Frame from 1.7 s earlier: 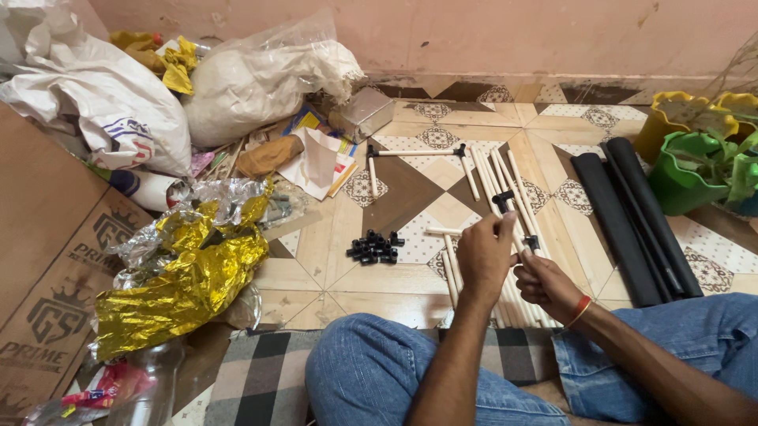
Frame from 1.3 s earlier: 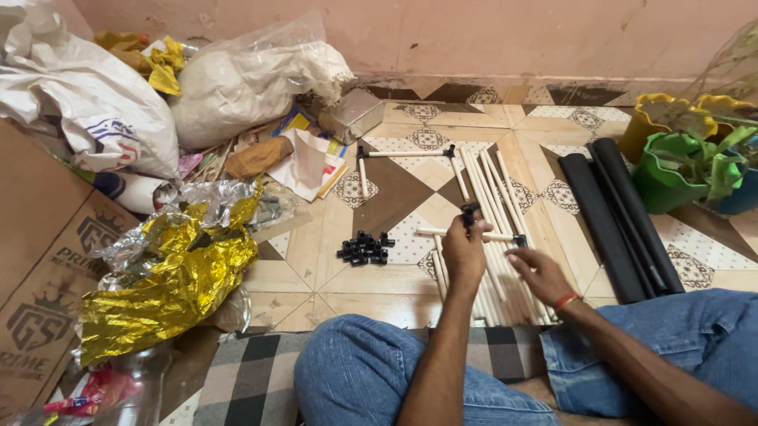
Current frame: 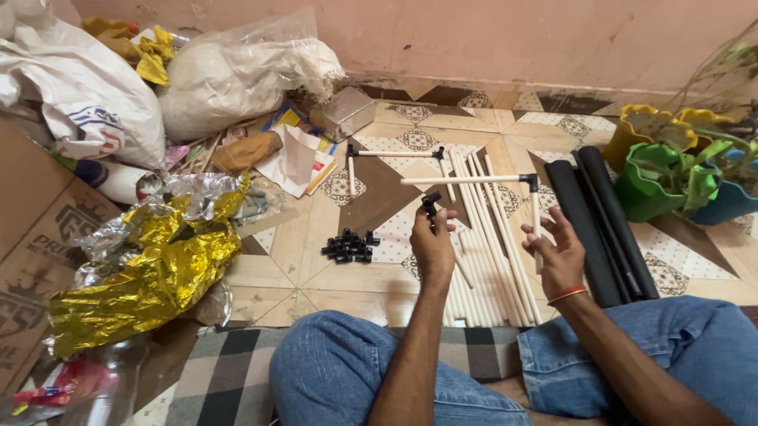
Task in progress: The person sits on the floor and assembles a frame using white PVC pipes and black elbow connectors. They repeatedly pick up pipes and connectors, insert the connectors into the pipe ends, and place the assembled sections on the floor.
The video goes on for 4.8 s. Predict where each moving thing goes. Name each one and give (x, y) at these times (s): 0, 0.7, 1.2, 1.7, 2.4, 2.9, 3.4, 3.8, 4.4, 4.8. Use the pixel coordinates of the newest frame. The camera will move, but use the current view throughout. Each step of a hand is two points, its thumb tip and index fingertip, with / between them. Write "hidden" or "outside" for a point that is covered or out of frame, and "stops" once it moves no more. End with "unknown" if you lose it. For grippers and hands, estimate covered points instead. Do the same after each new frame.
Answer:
L-shaped white pipe assembly with black connector: (480, 179) (521, 157) (487, 169) (493, 189) (490, 193) (510, 215) (517, 231) (526, 237) (536, 237) (541, 242)
short white pipe with black connector: (441, 234) (425, 223) (408, 206) (395, 205) (393, 220) (429, 213) (434, 238) (419, 276) (450, 234) (423, 276)
left hand: (442, 209)/(441, 206) (428, 210)/(421, 197) (407, 199)/(396, 180) (396, 199)/(384, 179) (398, 198)/(388, 178) (435, 195)/(437, 190) (446, 207)/(450, 215) (453, 211)/(460, 215) (450, 208)/(455, 217) (460, 218)/(464, 237)
right hand: (531, 238)/(549, 210) (539, 240)/(531, 214) (560, 229)/(541, 235) (564, 227)/(547, 256) (565, 226)/(545, 256) (586, 220)/(562, 243) (575, 228)/(580, 255) (586, 233)/(587, 259) (611, 232)/(611, 253) (602, 227)/(607, 252)

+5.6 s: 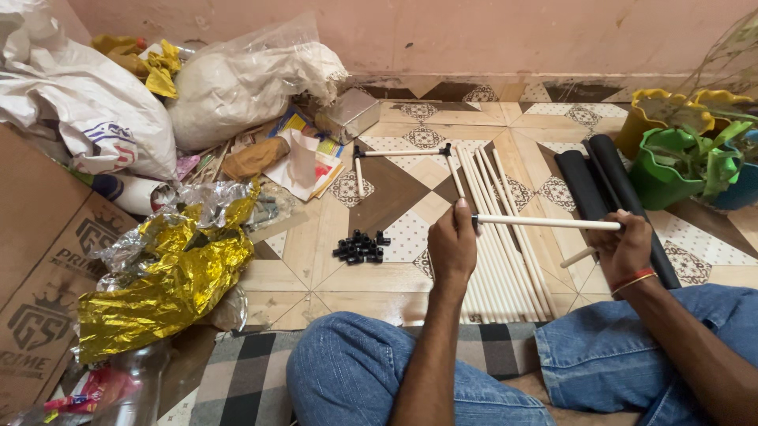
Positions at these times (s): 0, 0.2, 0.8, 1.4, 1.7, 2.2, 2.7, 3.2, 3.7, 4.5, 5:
L-shaped white pipe assembly with black connector: (551, 222) (550, 225) (552, 227) (553, 229) (550, 227) (552, 229) (550, 230) (548, 230) (550, 233) (542, 222) (525, 182)
short white pipe with black connector: (464, 230) (464, 230) (461, 225) (465, 226) (455, 225) (455, 229) (461, 232) (461, 229) (460, 235) (456, 220) (444, 167)
left hand: (463, 202)/(476, 228) (462, 204)/(469, 229) (461, 207)/(473, 235) (474, 212)/(473, 232) (457, 208)/(470, 230) (460, 212)/(470, 232) (460, 209)/(470, 233) (460, 209)/(470, 227) (461, 215)/(469, 237) (447, 206)/(461, 233) (481, 209)/(466, 205)
right hand: (620, 213)/(625, 237) (621, 208)/(624, 238) (620, 217)/(625, 241) (618, 216)/(623, 239) (627, 217)/(624, 243) (625, 219)/(626, 242) (625, 221)/(627, 246) (621, 217)/(621, 241) (621, 220)/(620, 246) (635, 209)/(617, 239) (618, 214)/(592, 219)

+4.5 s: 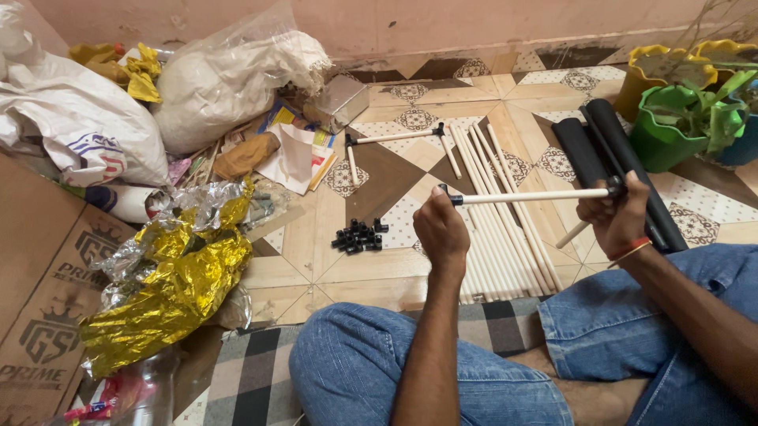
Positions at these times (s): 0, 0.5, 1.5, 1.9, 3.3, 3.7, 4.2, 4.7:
L-shaped white pipe assembly with black connector: (535, 195) (516, 156) (574, 142) (525, 147) (516, 168) (421, 122) (394, 131) (394, 131)
short white pipe with black connector: (447, 201) (433, 148) (490, 194) (465, 194) (438, 184) (373, 158) (345, 139) (346, 152)
left hand: (435, 188)/(453, 214) (471, 188)/(456, 185) (487, 177)/(518, 183) (456, 172)/(490, 185) (446, 197)/(445, 205) (386, 177)/(387, 182) (358, 140)/(333, 148) (438, 226)/(433, 212)
right hand: (629, 173)/(614, 205) (612, 180)/(587, 187) (581, 178)/(571, 168) (587, 185)/(595, 166) (609, 162)/(585, 169) (553, 198)/(537, 198) (549, 204)/(534, 204) (539, 214)/(527, 212)

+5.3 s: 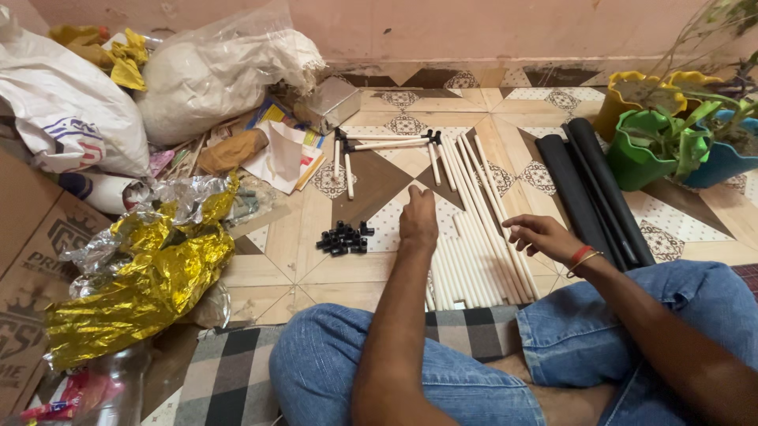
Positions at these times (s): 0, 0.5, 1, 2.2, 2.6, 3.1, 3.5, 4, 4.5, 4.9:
left hand: (425, 214)/(427, 202) (433, 239)/(433, 238) (437, 238)/(436, 231) (479, 204)/(472, 197) (368, 196)/(358, 187) (366, 239)/(368, 233) (371, 239)/(372, 233) (367, 239)/(367, 234) stops
right hand: (516, 230)/(504, 227) (515, 232)/(504, 229) (515, 233)/(503, 230) (496, 239)/(485, 250) (501, 231)/(489, 235) (497, 234)/(492, 242) (497, 234)/(489, 241) stops

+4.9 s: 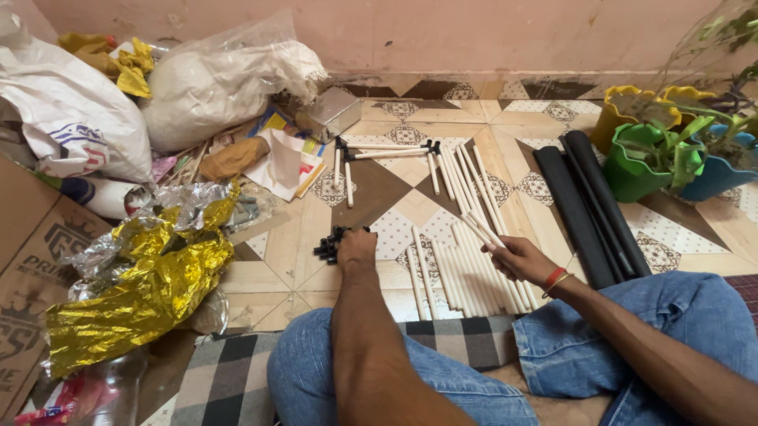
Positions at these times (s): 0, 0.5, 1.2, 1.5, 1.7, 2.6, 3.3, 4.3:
short white pipe: (488, 230) (488, 233) (502, 226) (511, 219) (511, 221) (500, 215) (493, 229) (485, 236)
short white pipe: (478, 233) (479, 237) (488, 229) (499, 222) (500, 222) (493, 218) (509, 220) (500, 227)
black elbow connector: hidden hidden (497, 258) (492, 251) (488, 245) (469, 218) (459, 212) (461, 215)
left hand: (365, 248)/(365, 243) (370, 240)/(376, 238) (489, 271)/(491, 259) (483, 248)/(490, 240) (493, 246)/(492, 235) (468, 226)/(462, 209) (459, 212)/(450, 194) (458, 214)/(455, 203)
right hand: (492, 247)/(484, 254) (493, 252)/(484, 258) (498, 243)/(499, 255) (501, 240)/(503, 250) (500, 242)/(498, 246) (515, 225)/(502, 237) (513, 238)/(501, 245) (502, 246)/(492, 255)

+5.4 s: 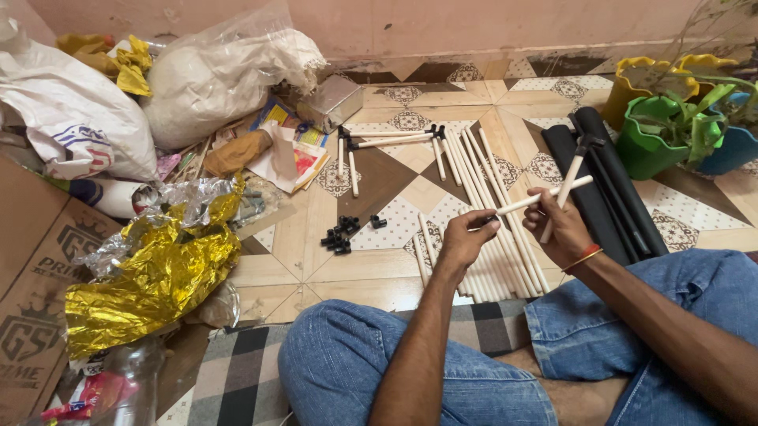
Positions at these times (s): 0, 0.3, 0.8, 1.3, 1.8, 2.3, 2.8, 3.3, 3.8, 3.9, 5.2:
short white pipe: (564, 192) (562, 189) (504, 217) (497, 211) (520, 216) (532, 246) (522, 244) (525, 249) (527, 244) (528, 244) (542, 254)
short white pipe: (544, 195) (542, 197) (506, 246) (493, 232) (448, 196) (493, 230) (479, 214) (478, 217) (482, 216) (481, 216) (536, 187)
black elbow connector: (586, 142) (579, 142) (483, 184) (473, 181) (511, 163) (524, 199) (511, 216) (508, 218) (514, 216) (512, 215) (553, 194)
black elbow connector: (481, 221) (470, 218) (477, 221) (466, 217) (421, 209) (454, 204) (450, 200) (452, 197) (454, 187) (454, 188) (430, 168)
left hand: (497, 224)/(495, 212) (481, 221)/(483, 206) (469, 214)/(480, 206) (470, 204)/(471, 202) (406, 203)/(404, 201) (459, 200)/(462, 196) (442, 196)/(444, 188) (452, 193)/(441, 184) (460, 195)/(449, 185) (460, 195)/(446, 187) (443, 192)/(438, 179)
right hand: (547, 193)/(531, 196) (544, 193)/(529, 200) (502, 230)/(502, 251) (514, 214)/(494, 228) (523, 208)/(504, 208) (520, 210)/(511, 213) (507, 227)/(496, 234) (503, 232)/(496, 236) (500, 233)/(499, 231) (500, 234)/(497, 231) (539, 199)/(534, 204)

